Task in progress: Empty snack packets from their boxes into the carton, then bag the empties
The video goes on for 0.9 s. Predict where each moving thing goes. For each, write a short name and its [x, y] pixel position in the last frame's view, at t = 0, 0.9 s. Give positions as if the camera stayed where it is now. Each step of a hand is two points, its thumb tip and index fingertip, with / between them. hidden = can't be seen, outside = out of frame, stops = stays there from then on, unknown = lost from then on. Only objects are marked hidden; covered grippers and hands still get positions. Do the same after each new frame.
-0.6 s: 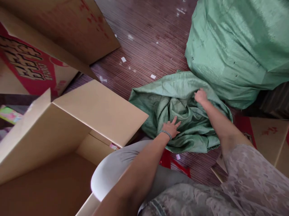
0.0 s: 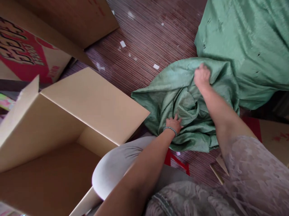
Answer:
left hand: [182, 126]/[180, 118] [173, 119]/[173, 120]

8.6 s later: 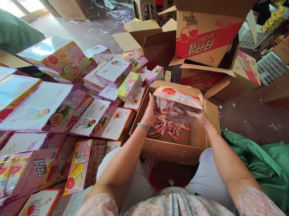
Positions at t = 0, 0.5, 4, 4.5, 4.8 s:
left hand: [149, 91]/[161, 96] [143, 96]/[150, 93] [159, 150]/[158, 147] [169, 159]/[165, 146] outside
right hand: [186, 115]/[198, 94] [184, 118]/[192, 98] unknown

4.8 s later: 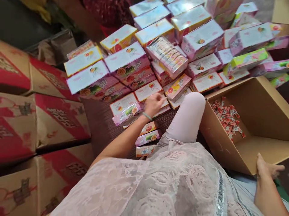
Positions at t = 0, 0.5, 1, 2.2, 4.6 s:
purple passion fruit snack box: [147, 138] [145, 138] [143, 120] [273, 124] outside
left hand: [165, 100]/[163, 102] [151, 140]/[152, 133] [144, 119]/[137, 111] [270, 95]/[265, 111] [259, 75]/[257, 87]
right hand: [254, 151]/[279, 153] [245, 137]/[264, 133] [242, 137]/[252, 131] outside/[279, 120] outside

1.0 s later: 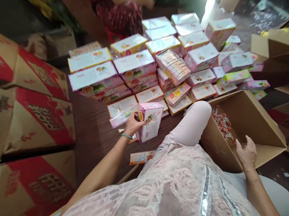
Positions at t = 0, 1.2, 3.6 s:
purple passion fruit snack box: [149, 121] [261, 127] [271, 114]
left hand: [147, 121]/[140, 113] [256, 104]/[253, 117] [247, 88]/[245, 97]
right hand: [237, 139]/[244, 134] [281, 128]/[264, 124] [278, 127]/[284, 125]

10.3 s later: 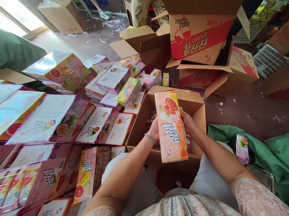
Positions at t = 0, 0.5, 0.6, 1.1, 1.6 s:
orange-pink snack box: [171, 126] [166, 116] [160, 114] [165, 108] [172, 112]
right hand: [177, 110]/[176, 112] [184, 107]/[186, 112] [180, 111]/[179, 113] [179, 118]/[183, 107] [183, 113]/[184, 102]

